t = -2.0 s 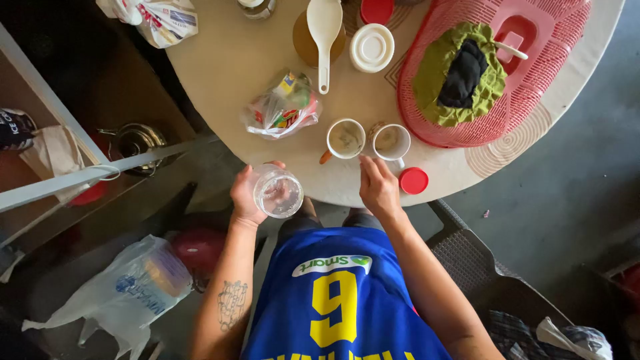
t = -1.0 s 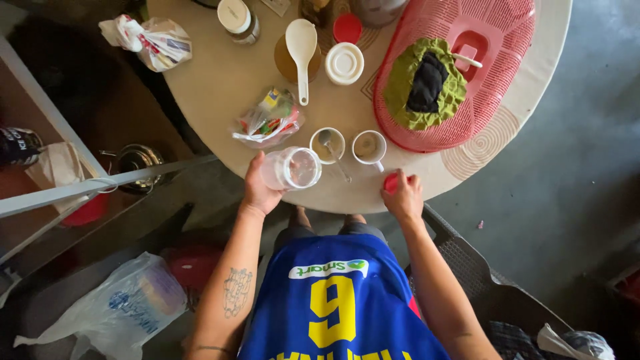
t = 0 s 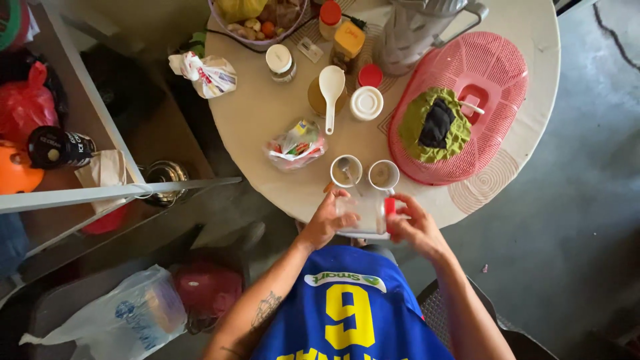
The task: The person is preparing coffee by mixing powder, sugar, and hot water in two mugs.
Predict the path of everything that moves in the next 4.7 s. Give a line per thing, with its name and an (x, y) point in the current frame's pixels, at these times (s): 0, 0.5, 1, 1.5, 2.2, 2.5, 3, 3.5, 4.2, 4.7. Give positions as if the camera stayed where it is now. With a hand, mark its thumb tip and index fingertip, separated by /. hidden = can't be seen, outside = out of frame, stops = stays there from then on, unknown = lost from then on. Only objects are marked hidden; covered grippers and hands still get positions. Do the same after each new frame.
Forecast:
large clear plastic jar: (361, 215) (358, 209) (319, 182) (321, 162) (309, 110) (285, 89) (283, 104) (285, 90) stops
large red jar lid: (390, 215) (386, 206) (333, 180) (340, 162) (319, 93) (290, 81) (285, 98) (283, 82) stops
small jar of white powder: (370, 82) (370, 82) (370, 82) (370, 82) (370, 82) (372, 79) (374, 75) (350, 103) (318, 245) (336, 236)
small red jar lid: (370, 75) (370, 75) (370, 75) (370, 75) (370, 75) (370, 75) (374, 69) (375, 96) (321, 243) (344, 240)
left hand: (352, 218)/(347, 195) (357, 236)/(355, 195) (323, 203)/(319, 159) (325, 178)/(321, 137) (313, 123)/(302, 87) (304, 100)/(277, 69) (297, 116)/(271, 85) (343, 138)/(328, 79) (319, 260)/(337, 234) (338, 253)/(347, 221)
right hand: (394, 219)/(393, 205) (378, 204)/(381, 190) (319, 191)/(337, 157) (347, 167)/(350, 149) (313, 113)/(315, 73) (342, 75)/(356, 57) (363, 79)/(384, 64) (370, 124)/(372, 76) (315, 249)/(321, 222) (347, 252)/(339, 226)

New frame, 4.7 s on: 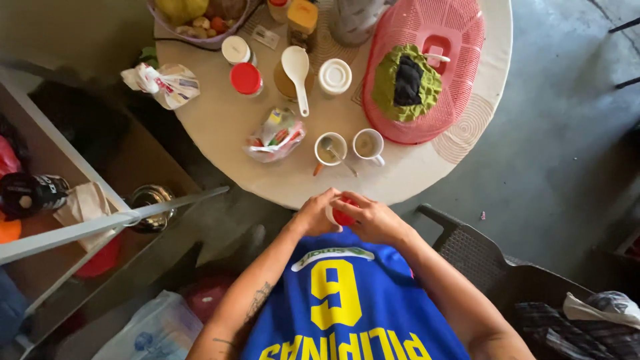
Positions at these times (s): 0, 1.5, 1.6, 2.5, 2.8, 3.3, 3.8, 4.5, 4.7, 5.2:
small jar of white powder: (335, 213) (309, 199) (309, 199) (322, 190) (324, 184) (325, 174) (329, 175) (312, 183) (310, 181) (324, 170)
small red jar lid: (344, 214) (401, 168) stops
metal spoon: (341, 160) (341, 160) (337, 154) (331, 188) (342, 176) (357, 162) (356, 164) (348, 142) (342, 144) (343, 164)
left hand: (341, 231)/(342, 198) (325, 215)/(307, 186) (325, 215)/(308, 187) (322, 203)/(325, 173) (327, 199)/(326, 168) (335, 192)/(323, 157) (339, 193)/(328, 158) (325, 201)/(312, 172) (324, 199)/(311, 171) (332, 186)/(323, 154)
right hand: (349, 226)/(335, 202) (358, 186)/(356, 156) (349, 178)/(339, 159) (347, 197)/(341, 191) (364, 164)/(358, 167) (385, 148)/(378, 152) (383, 154)/(377, 157) (370, 140)/(365, 140) (356, 151)/(352, 146) (374, 170)/(367, 166)

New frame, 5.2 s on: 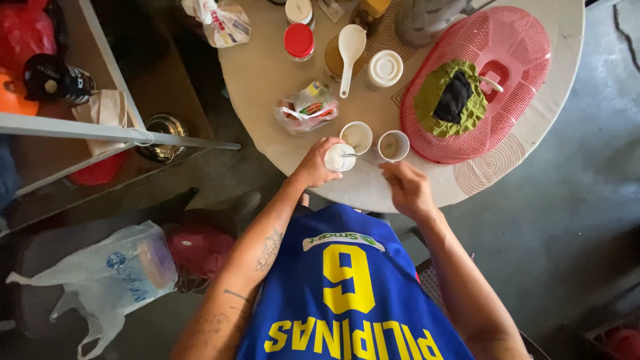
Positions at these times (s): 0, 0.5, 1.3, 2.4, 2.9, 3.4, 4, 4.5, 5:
small jar of white powder: (339, 158) (355, 162) (350, 157) (360, 168) (361, 154) (354, 151) (347, 157) (365, 174) (357, 171)
small red jar lid: (414, 180) (414, 180) (414, 180) (414, 180) (414, 180) (414, 180) (408, 176) (385, 175) (372, 172)
metal spoon: (360, 157) (377, 165) (415, 150) (383, 172) (407, 157) (412, 145) (402, 150) stops
left hand: (340, 177)/(343, 143) (351, 183)/(362, 149) (351, 178)/(354, 142) (348, 181)/(370, 157) (359, 175)/(369, 139) (354, 172)/(357, 136) (349, 177)/(351, 143) (362, 193)/(376, 165) (356, 190)/(370, 160)
right hand: (388, 173)/(382, 167) (402, 162)/(396, 165) (449, 162)/(440, 160) (386, 181)/(384, 174) (439, 165)/(429, 163) (419, 157)/(415, 152) (398, 179)/(412, 165) (382, 196)/(375, 164) (379, 161)/(375, 167)

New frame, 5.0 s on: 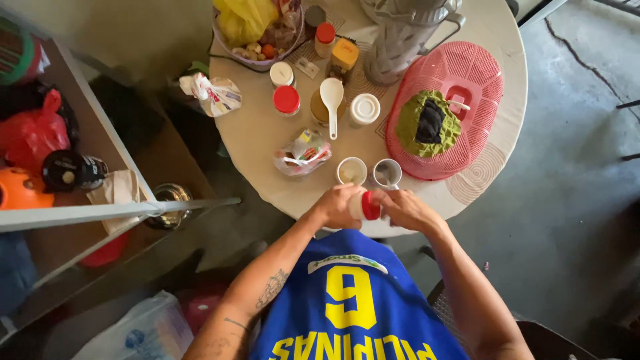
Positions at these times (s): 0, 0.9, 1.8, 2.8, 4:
small jar of white powder: (357, 206) (358, 182) (304, 86) hidden (313, 87)
small red jar lid: (371, 205) (374, 176) (308, 72) hidden (313, 79)
gray thermos flask: (404, 38) (404, 38) (425, 13) (458, 15) (450, 293)
gray thermos cup cap: hidden outside (432, 1) outside (309, 210)
left hand: (359, 224)/(366, 195) (366, 201)/(365, 167) (313, 82)/(293, 69) (411, 66)/outside (315, 220)/(308, 195)
right hand: (375, 194)/(373, 200) (364, 193)/(372, 164) (425, 66)/(436, 67) (484, 63)/(494, 65) (446, 283)/(457, 290)

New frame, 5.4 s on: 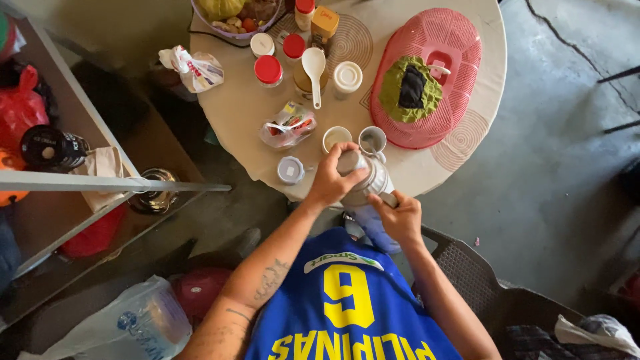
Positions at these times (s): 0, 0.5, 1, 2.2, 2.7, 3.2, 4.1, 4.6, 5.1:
gray thermos stopper: (350, 163) (318, 133) (308, 130) (303, 125) stops
left hand: (364, 170)/(357, 150) (325, 137)/(316, 124) (314, 133)/(306, 122) (307, 128)/(301, 119) stops
right hand: (370, 197)/(381, 209) (363, 189)/(375, 202) (360, 173)/(376, 182) (358, 170)/(371, 180) (356, 169)/(371, 180) (355, 169)/(370, 179) (355, 170)/(368, 179) (355, 171)/(369, 180) (357, 173)/(371, 184)

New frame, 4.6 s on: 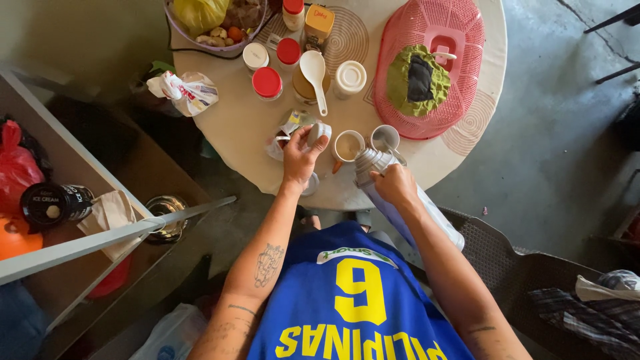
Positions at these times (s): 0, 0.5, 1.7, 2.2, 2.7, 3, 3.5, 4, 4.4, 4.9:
gray thermos flask: (404, 203) (400, 202) (424, 190) (434, 189) stops
left hand: (324, 138)/(315, 127) (323, 139)/(315, 128) (325, 149)/(316, 138) (325, 149)/(316, 137) (327, 148)/(318, 137) stops
right hand: (372, 174)/(386, 180) (373, 176)/(388, 183) (407, 161)/(425, 167) (408, 158)/(426, 163) stops

